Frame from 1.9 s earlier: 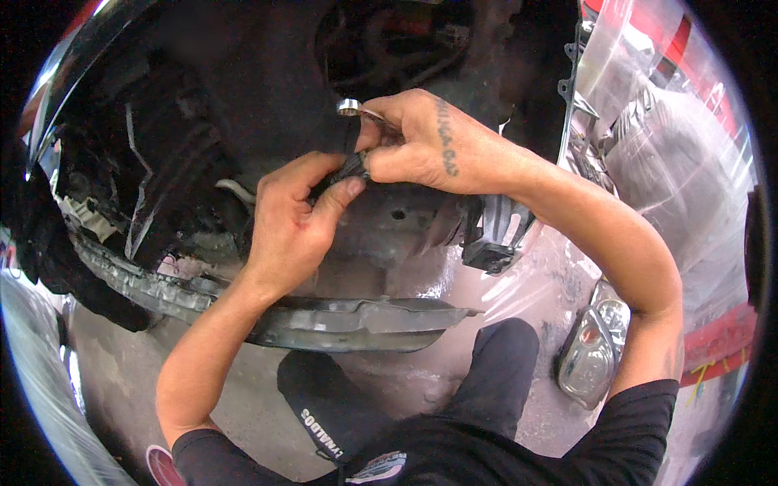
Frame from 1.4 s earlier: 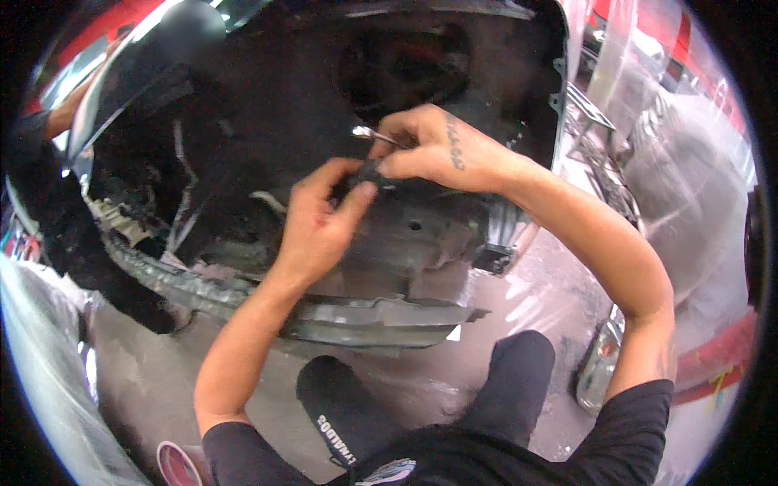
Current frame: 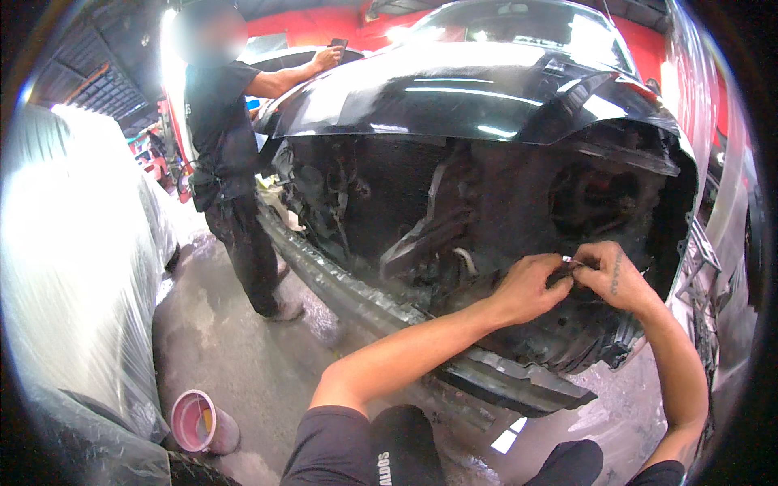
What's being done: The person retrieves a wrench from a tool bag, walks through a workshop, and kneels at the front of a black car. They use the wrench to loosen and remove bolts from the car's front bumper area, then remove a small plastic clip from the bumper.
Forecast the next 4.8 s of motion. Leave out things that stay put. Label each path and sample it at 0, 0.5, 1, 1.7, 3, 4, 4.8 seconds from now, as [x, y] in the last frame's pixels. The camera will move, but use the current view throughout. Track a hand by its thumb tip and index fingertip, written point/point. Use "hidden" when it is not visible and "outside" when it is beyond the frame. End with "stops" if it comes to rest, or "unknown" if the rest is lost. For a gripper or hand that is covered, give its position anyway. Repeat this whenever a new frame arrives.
left hand: [569, 280]/[567, 264] [566, 277]/[556, 276] [566, 278]/[556, 277] [565, 279]/[555, 279] [565, 281]/[554, 280] [568, 279]/[562, 271] [560, 276]/[558, 254]

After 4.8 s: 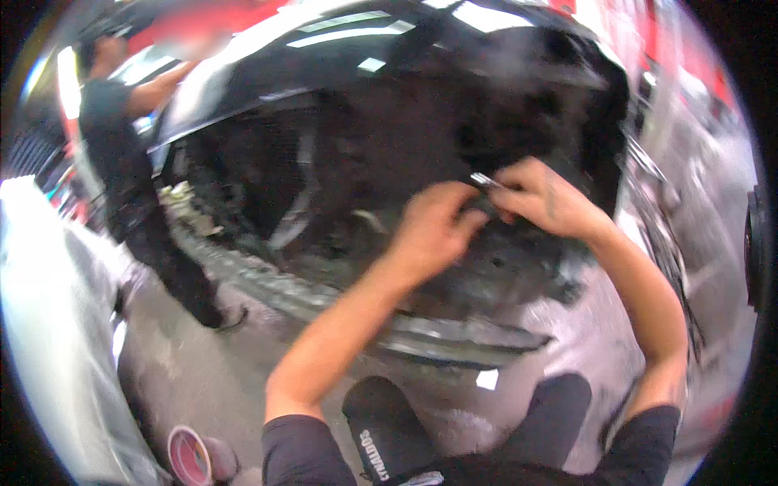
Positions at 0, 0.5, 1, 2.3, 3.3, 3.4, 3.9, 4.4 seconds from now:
silver combination wrench: [492, 183] [486, 190] [488, 225] [481, 198] [538, 179] [551, 211] [587, 187] [494, 231]
small black plastic connector: [475, 204] [470, 205] hidden [463, 207] [466, 207] [467, 207] [434, 237] [439, 238]
left hand: [481, 217]/[474, 193] [473, 217]/[472, 200] [468, 231]/[473, 219] [471, 214]/[464, 201] [474, 222]/[466, 207] [477, 223]/[473, 206] [446, 245]/[434, 236] [449, 248]/[439, 237]
right hand: [497, 202]/[507, 212] [499, 211]/[500, 219] [500, 234]/[505, 220] [491, 211]/[487, 204] [536, 195]/[521, 183] [557, 205]/[531, 195] [569, 225]/[559, 187] [513, 242]/[505, 230]

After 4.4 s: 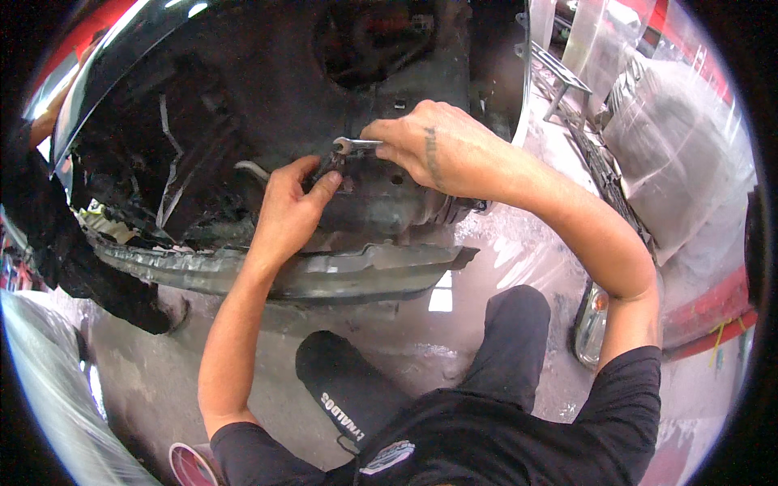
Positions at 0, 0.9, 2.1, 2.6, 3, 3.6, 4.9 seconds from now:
silver combination wrench: [374, 145] [346, 157] stops
right hand: [398, 151]/[389, 141] [353, 159]/[342, 140] [347, 166]/[341, 153] [350, 164]/[344, 153] [349, 166]/[345, 156] stops

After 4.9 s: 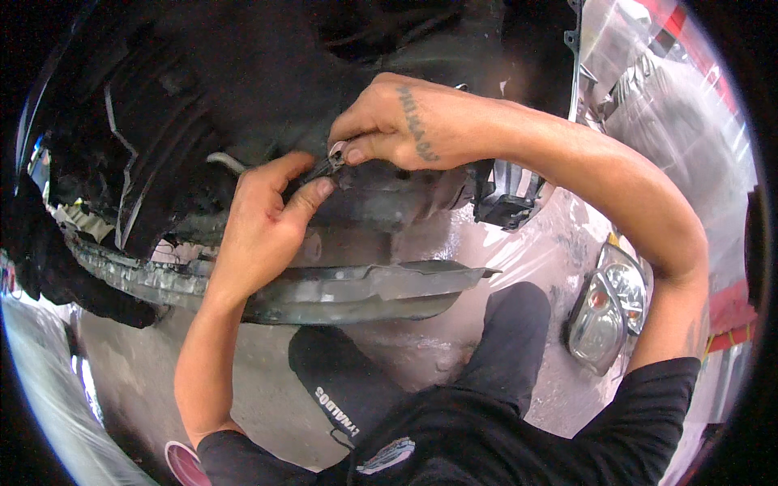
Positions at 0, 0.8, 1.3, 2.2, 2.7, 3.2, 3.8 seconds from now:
silver combination wrench: [342, 148] [336, 151] [339, 152] [336, 124] [374, 125] hidden hidden
small black plastic connector: [312, 174] [311, 174] [313, 176] [274, 178] [267, 188] [264, 225] [242, 215]
left hand: [327, 186]/[315, 175] [327, 184]/[316, 174] [332, 185]/[318, 177] [296, 189]/[290, 182] [280, 203]/[281, 186] [269, 241]/[268, 211] [253, 231]/[241, 204]
right hand: [348, 160]/[346, 151] [343, 168]/[338, 156] [346, 164]/[345, 154] [337, 139]/[334, 125] [373, 148]/[356, 119] unknown

